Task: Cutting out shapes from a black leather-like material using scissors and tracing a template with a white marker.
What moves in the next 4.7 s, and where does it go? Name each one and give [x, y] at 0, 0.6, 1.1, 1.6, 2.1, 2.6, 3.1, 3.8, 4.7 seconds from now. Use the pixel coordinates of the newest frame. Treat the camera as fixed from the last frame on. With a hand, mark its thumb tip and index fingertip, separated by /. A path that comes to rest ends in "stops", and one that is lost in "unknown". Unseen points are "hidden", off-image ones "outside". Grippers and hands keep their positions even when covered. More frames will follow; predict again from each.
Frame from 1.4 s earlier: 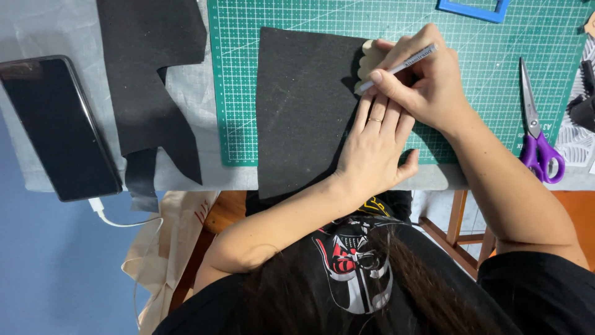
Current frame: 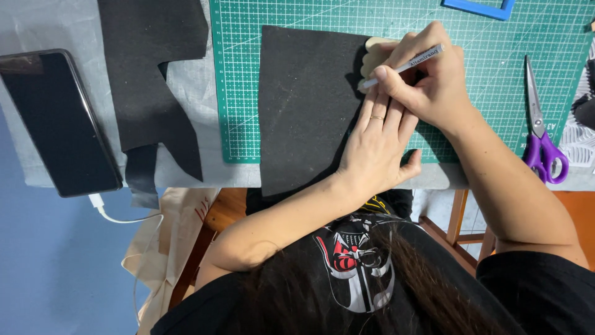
white marker pen: [402, 67] [405, 69] [407, 62] [409, 50] [411, 53] [404, 53] [409, 48] [412, 53] [414, 44]
right hand: [376, 70]/[404, 59] [379, 72]/[409, 61] [385, 61]/[416, 46] [382, 55]/[410, 39] [382, 55]/[412, 44] [376, 56]/[406, 47] [382, 45]/[406, 43] [383, 52]/[408, 47] [386, 43]/[411, 35]

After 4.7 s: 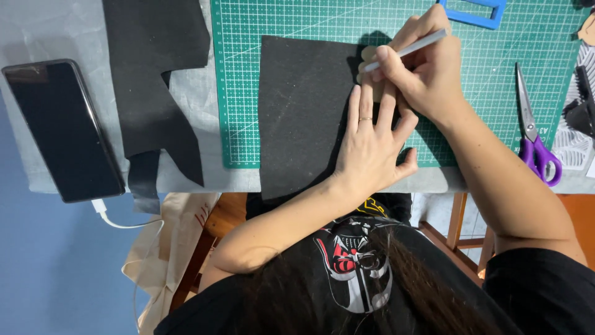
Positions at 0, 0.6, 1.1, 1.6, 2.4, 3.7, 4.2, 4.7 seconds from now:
left hand: [413, 148]/[405, 107] [413, 149]/[411, 101] [413, 149]/[407, 103] [414, 149]/[407, 104] [420, 136]/[397, 89] [412, 137]/[407, 85] stops
right hand: [378, 50]/[402, 43] [376, 45]/[399, 45] [386, 40]/[405, 46] [379, 47]/[402, 45] [385, 37]/[408, 33] [380, 34]/[402, 35] [378, 44]/[408, 41] [380, 33]/[409, 32]

